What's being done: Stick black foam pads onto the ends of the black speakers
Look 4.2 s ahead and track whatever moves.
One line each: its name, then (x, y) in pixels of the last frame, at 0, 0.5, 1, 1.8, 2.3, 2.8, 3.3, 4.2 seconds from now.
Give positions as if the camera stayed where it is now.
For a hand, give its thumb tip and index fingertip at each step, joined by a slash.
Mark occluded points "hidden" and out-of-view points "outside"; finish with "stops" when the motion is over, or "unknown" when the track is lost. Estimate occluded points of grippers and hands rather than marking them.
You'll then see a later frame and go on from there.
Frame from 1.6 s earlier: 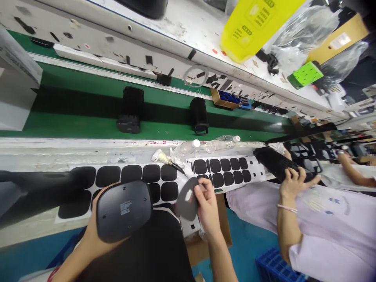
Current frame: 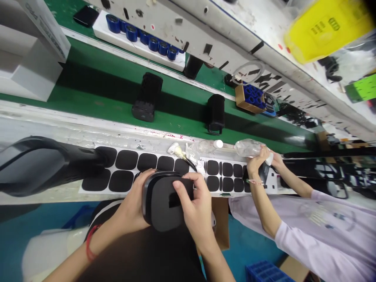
black speaker: (163, 199) (165, 197) (166, 196) (163, 195) (162, 194) (158, 193) (153, 192) (152, 198)
black foam pad with cutout: (171, 202) (166, 200) (167, 199) (165, 198) (164, 196) (159, 195) (154, 193) (152, 201)
left hand: (161, 210)/(154, 172) (159, 209)/(153, 172) (160, 209)/(153, 172) (159, 207)/(151, 170) (159, 205)/(150, 169) (149, 214)/(148, 169) (145, 202)/(144, 168) (148, 177)/(150, 171)
right hand: (177, 180)/(181, 181) (170, 182)/(174, 182) (171, 181)/(174, 181) (169, 181)/(172, 179) (166, 180)/(170, 177) (160, 184)/(167, 178) (160, 201)/(180, 164) (160, 177)/(167, 176)

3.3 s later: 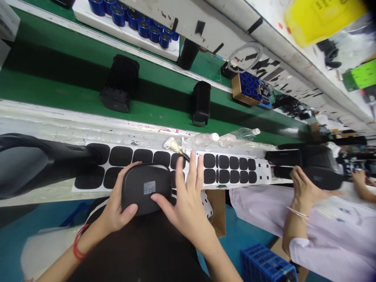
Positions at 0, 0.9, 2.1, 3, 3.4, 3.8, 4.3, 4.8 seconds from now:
black speaker: (147, 188) (146, 195) (154, 182) (149, 196) (151, 199) (149, 200) (153, 200) (153, 198)
black foam pad with cutout: (147, 190) (146, 198) (156, 183) (148, 207) (151, 210) (149, 210) (153, 209) (153, 208)
clear plastic bottle with white cap: (202, 141) (202, 141) (202, 141) (227, 146) (195, 185) (196, 191) (217, 149) (215, 143)
left hand: (138, 198)/(137, 164) (141, 174)/(144, 167) (154, 178)/(144, 158) (153, 189)/(157, 176) (154, 193)/(157, 178) (151, 192)/(154, 177) (158, 190)/(159, 176) (157, 189)/(158, 176)
right hand: (154, 198)/(174, 159) (153, 173)/(161, 172) (179, 172)/(171, 166) (214, 148)/(222, 141) (193, 168)/(187, 172) (190, 170)/(186, 172) (205, 149)/(214, 143) unknown

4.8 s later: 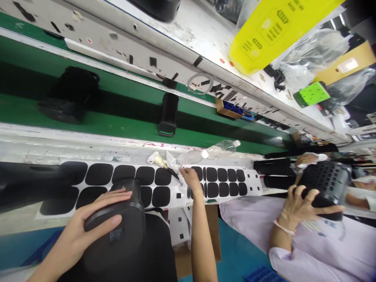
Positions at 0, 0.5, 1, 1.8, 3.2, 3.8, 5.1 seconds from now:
black speaker: (117, 223) (115, 223) (121, 217) (121, 226) (123, 226) (122, 225) (111, 207)
black foam pad with cutout: (116, 236) (113, 236) (121, 235) (121, 243) (123, 243) (122, 241) (111, 208)
white wiping cloth: (171, 166) (170, 164) (133, 207) (138, 212) (136, 199) (130, 205) (156, 202)
left hand: (123, 213)/(128, 197) (120, 213)/(127, 199) (123, 216)/(131, 199) (125, 222)/(132, 207) (128, 227)/(135, 208) (130, 228)/(136, 200) (110, 187)/(112, 178)

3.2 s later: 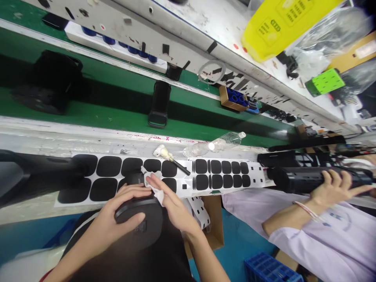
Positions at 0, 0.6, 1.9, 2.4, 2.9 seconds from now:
black speaker: (138, 211) (137, 210) (127, 194) (115, 177) (144, 193)
black foam pad with cutout: (139, 226) (138, 224) (127, 195) (111, 176) (156, 224)
white wiping cloth: (154, 184) (150, 190) (169, 189) (175, 174) (175, 174)
left hand: (143, 212)/(148, 196) (145, 213)/(148, 189) (126, 176)/(125, 168) (102, 160)/(102, 156) (126, 209)/(142, 195)
right hand: (156, 193)/(148, 175) (140, 198)/(141, 174) (180, 164)/(178, 162) (147, 170)/(132, 178) (164, 183)/(150, 177)

